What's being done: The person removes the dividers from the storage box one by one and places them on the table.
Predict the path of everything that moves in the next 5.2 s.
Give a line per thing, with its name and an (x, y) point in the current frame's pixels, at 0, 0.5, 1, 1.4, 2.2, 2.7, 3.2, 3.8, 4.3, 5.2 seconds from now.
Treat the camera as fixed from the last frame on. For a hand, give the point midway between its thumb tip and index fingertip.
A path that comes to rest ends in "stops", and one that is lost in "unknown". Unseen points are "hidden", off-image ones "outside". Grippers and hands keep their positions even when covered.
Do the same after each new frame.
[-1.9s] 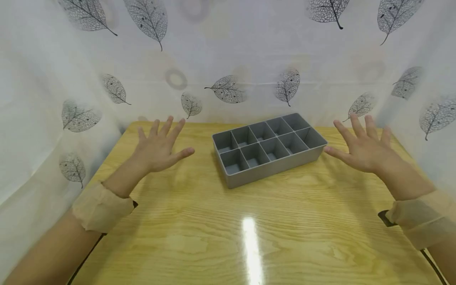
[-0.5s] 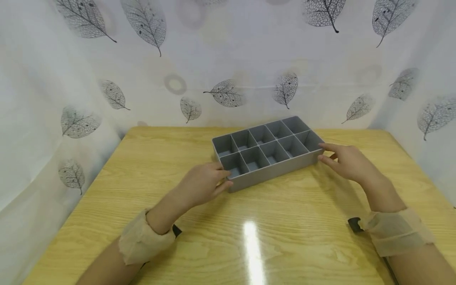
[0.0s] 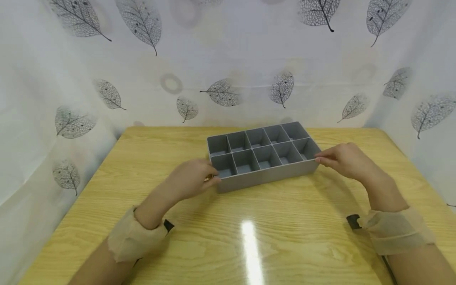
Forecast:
gray compartment storage box: (262, 155) (258, 165) (258, 169) (258, 169) (255, 172) stops
gray plastic divider: (296, 152) (294, 168) (292, 175) stops
gray plastic divider: (285, 134) (287, 147) (288, 152) (288, 152) (285, 154) stops
gray plastic divider: (276, 156) (271, 168) (268, 174) (269, 174) (266, 177) stops
gray plastic divider: (267, 137) (266, 146) (266, 151) (266, 152) (263, 154) stops
left hand: (219, 181) (206, 182) (205, 172) (207, 168) (204, 173) (225, 174) (230, 174) stops
right hand: (316, 160) (314, 184) (314, 174) (312, 173) (308, 174) (293, 185) (293, 184) (298, 176) (295, 185) (298, 182)

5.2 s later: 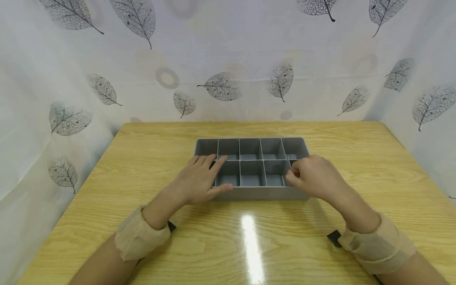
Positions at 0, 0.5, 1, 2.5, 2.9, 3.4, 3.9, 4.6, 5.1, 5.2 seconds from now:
gray plastic divider: (289, 170) (289, 168) (291, 165) (285, 164) (291, 156) (318, 129) (323, 143) (316, 151) stops
right hand: (298, 178) (300, 175) (305, 170) (311, 167) (319, 158) (341, 134) (345, 146) (344, 153) (320, 145) (314, 148)

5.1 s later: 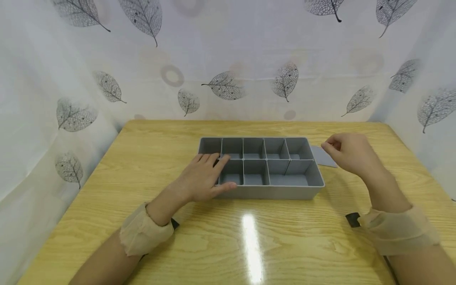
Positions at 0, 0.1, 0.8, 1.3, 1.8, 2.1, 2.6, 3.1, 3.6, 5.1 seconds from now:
gray compartment storage box: (258, 167) (258, 167) (259, 177) (261, 182) stops
gray plastic divider: (287, 149) (287, 149) (290, 157) (291, 161) (291, 161) (291, 161) (291, 161) (291, 159) (293, 157) (352, 149)
gray plastic divider: (268, 173) (268, 173) (269, 184) (270, 189) stops
gray plastic divider: (265, 149) (265, 149) (267, 157) (268, 162) stops
left hand: (232, 171) (232, 170) (232, 181) stops
right hand: (324, 146) (318, 149) (294, 169) (294, 174) (298, 172) (300, 170) (294, 174) (301, 168) (307, 163) (371, 147)

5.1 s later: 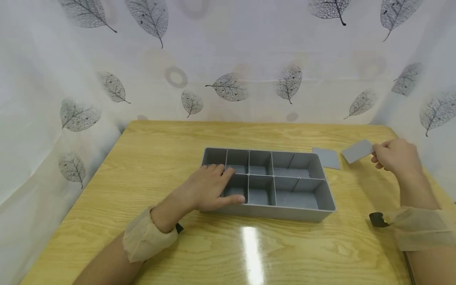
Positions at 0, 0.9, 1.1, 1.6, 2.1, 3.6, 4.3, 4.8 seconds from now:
gray plastic divider: (357, 151) (354, 162) stops
gray plastic divider: (274, 191) (274, 191) (274, 191) (274, 191) (274, 189) (277, 183) (278, 178) (295, 166)
right hand: (374, 149) (371, 164) (356, 156) (299, 181) (276, 205) (284, 193) (288, 191) (312, 174)

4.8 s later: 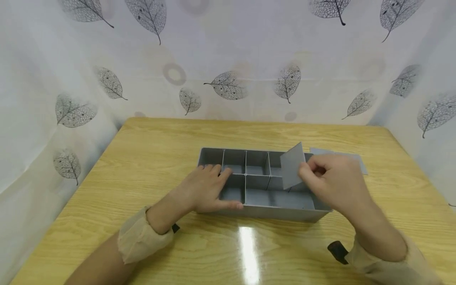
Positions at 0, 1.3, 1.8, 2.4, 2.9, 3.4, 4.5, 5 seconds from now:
gray plastic divider: (292, 166) (334, 177) (335, 179) (330, 181) stops
right hand: (310, 174) (348, 185) (347, 189) (355, 180) (337, 159) (300, 160) (272, 172) (274, 167)

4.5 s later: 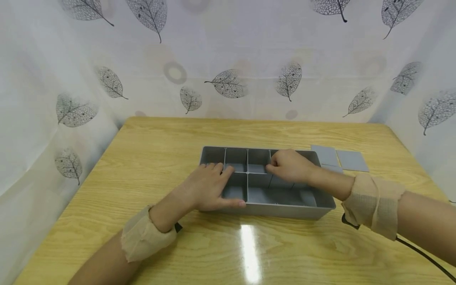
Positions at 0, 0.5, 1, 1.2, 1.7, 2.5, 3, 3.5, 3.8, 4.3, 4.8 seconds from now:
gray plastic divider: (271, 160) (271, 158) (272, 154) (273, 153) (273, 151) (287, 139) (342, 140) (371, 170) (367, 176) (362, 176) (359, 178)
right hand: (274, 170) (276, 165) (280, 155) (280, 155) (283, 153) (304, 141) (359, 151) (384, 174) (381, 178) (382, 183) (378, 187)

